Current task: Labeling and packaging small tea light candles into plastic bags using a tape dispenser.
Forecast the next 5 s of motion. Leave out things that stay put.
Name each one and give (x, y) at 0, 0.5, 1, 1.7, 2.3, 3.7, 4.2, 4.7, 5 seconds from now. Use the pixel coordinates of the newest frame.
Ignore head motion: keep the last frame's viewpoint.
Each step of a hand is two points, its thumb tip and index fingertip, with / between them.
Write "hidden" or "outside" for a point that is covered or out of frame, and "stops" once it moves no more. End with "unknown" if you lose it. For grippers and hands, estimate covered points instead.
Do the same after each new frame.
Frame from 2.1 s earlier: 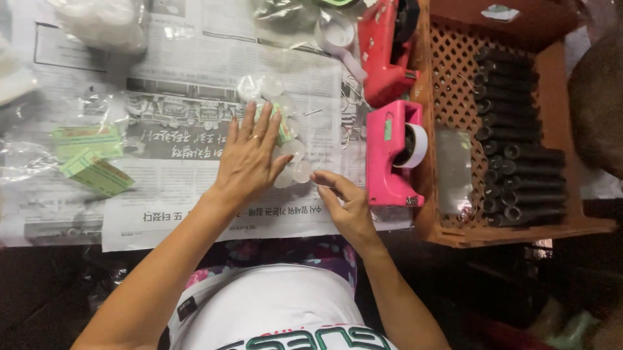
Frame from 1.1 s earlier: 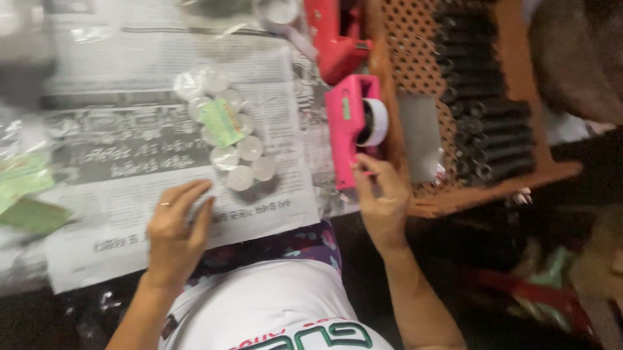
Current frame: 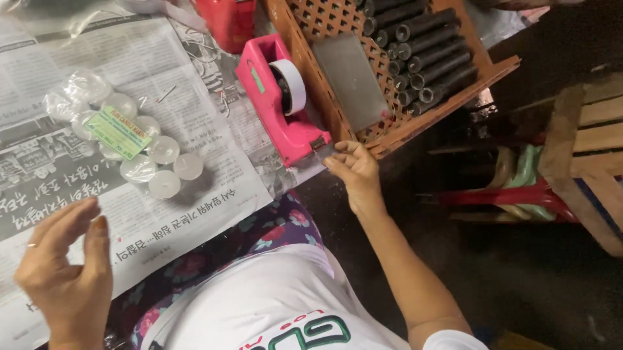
clear bag of white tea light candles: (124, 135) (124, 135) (124, 135) (124, 135) (124, 135) (125, 141) outside outside outside
green paper label: (119, 132) (119, 132) (119, 132) (119, 132) (130, 130) (117, 134) outside outside outside
piece of clear tape: (325, 153) (290, 176) (195, 170) (129, 143) (131, 130) hidden hidden hidden hidden
left hand: (99, 217)/(91, 204) (172, 202)/(166, 185) (180, 182)/(173, 184) (103, 138)/(98, 140) (112, 123)/(103, 126) (91, 222)/(71, 213) outside outside outside
right hand: (326, 162)/(337, 149) (282, 188)/(288, 168) (217, 166)/(213, 144) (150, 157)/(149, 123) (148, 147)/(148, 115) (108, 170)/(102, 90) outside outside outside

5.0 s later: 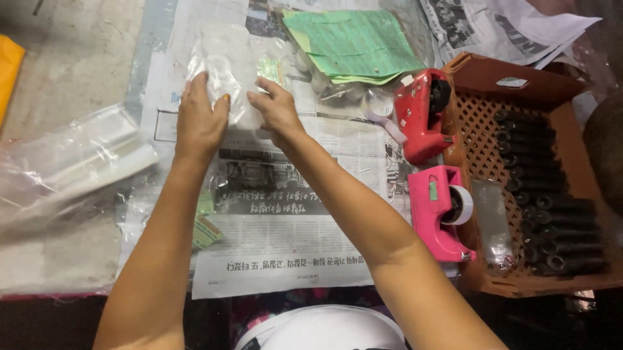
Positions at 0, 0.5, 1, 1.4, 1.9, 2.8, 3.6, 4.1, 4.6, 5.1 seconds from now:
clear bag of white tea light candles: (230, 78) (329, 188) (336, 190) stops
green paper label: (206, 232) (206, 232) (206, 232) (197, 225) (258, 232) (339, 187) (336, 182) (337, 188) (345, 190) (340, 191)
left hand: (224, 95)/(206, 74) (332, 223)/(311, 196) (202, 251)/(186, 243) (196, 231)/(193, 230) (262, 237)/(252, 236) (332, 170)/(333, 171) (338, 188)/(337, 173) (341, 193)/(335, 176) (343, 194)/(339, 171) (335, 186)/(333, 165)
right hand: (249, 93)/(260, 79) (344, 208)/(349, 186) (354, 212)/(357, 190) (351, 228)/(348, 210) (282, 251)/(282, 216) (349, 197)/(347, 188) (341, 200)/(343, 180) (497, 241)/(496, 230) (469, 236)/(472, 224) (513, 269)/(526, 257)

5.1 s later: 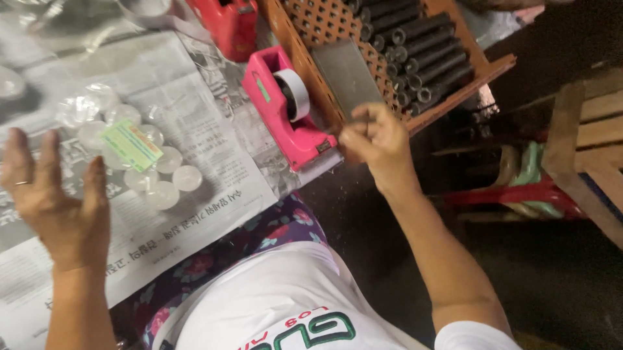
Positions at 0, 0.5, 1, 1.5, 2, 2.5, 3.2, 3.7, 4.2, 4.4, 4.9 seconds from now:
green paper label: (132, 145) (132, 145) (132, 145) (132, 145) (132, 145) (132, 145) (132, 145) (132, 145) (144, 147) stops
piece of clear tape: hidden (335, 159) (327, 158) (313, 162) (313, 198) (247, 182) (164, 168) (135, 139) (147, 134) (148, 138) (152, 139)
left hand: (95, 149)/(52, 126) (301, 176)/(293, 139) (300, 158)/(293, 137) (288, 165)/(288, 136) (222, 199)/(226, 176) (236, 184)/(225, 176) (145, 174)/(135, 174) (112, 122)/(104, 128) (136, 114)/(123, 111) (134, 118)/(125, 118) (120, 116)/(115, 114)
right hand: (343, 136)/(353, 116) (340, 164)/(348, 150) (331, 163)/(338, 152) (313, 165)/(321, 155) (314, 189)/(320, 173) (260, 179)/(257, 161) (197, 186)/(193, 143) (150, 152)/(155, 130) (154, 143)/(161, 127) (159, 148)/(162, 128) (167, 148)/(180, 126)

